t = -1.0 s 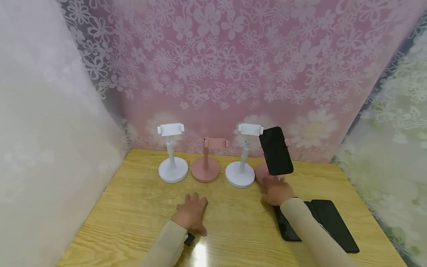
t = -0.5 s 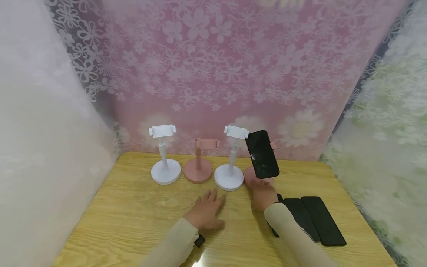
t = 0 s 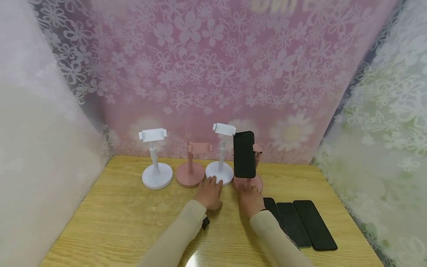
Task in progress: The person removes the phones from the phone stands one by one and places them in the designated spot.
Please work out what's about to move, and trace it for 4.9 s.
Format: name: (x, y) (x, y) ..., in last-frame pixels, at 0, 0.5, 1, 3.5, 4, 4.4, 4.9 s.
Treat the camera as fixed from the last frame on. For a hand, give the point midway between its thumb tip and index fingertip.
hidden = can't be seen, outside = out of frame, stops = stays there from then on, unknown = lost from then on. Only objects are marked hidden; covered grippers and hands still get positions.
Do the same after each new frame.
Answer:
black smartphone: (244, 154) (229, 164) (214, 194) (202, 214) (203, 212) (204, 208) (207, 205)
pink phone stand: (253, 170) (242, 181) (229, 200) (200, 213) (208, 214) (213, 214) (213, 211)
right hand: (248, 192) (240, 206) (229, 235) unknown

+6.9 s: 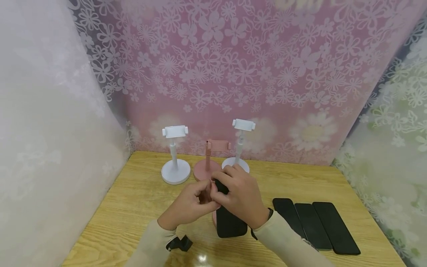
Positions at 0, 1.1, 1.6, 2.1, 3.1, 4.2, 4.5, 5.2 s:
black smartphone: (230, 209) (233, 214) (234, 214) (236, 219) (298, 243) (375, 248) (376, 247) (360, 229)
pink phone stand: (223, 211) (223, 212) (224, 212) (224, 217) (237, 210) (237, 207) (238, 207) (241, 205)
left hand: (221, 200) (218, 202) (221, 202) (225, 201) (240, 200) stops
right hand: (218, 181) (221, 184) (221, 183) (222, 188) (297, 218) (360, 220) (362, 220) (345, 207)

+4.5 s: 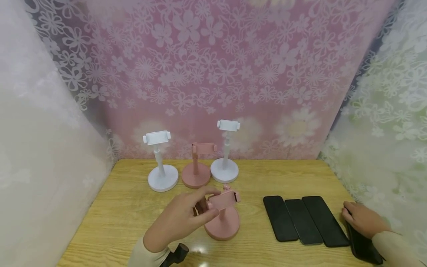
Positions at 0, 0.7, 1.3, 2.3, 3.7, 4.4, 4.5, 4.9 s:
black smartphone: (362, 237) (346, 221) stops
pink phone stand: (223, 212) (225, 210) (226, 211) (224, 213) (221, 213) (235, 189) (243, 181) (268, 168)
left hand: (224, 203) (225, 202) (226, 202) (220, 207) (218, 205) (205, 189) stops
right hand: (348, 211) (332, 199) (328, 201) (260, 209) (232, 193) (252, 159) (261, 153) (277, 143)

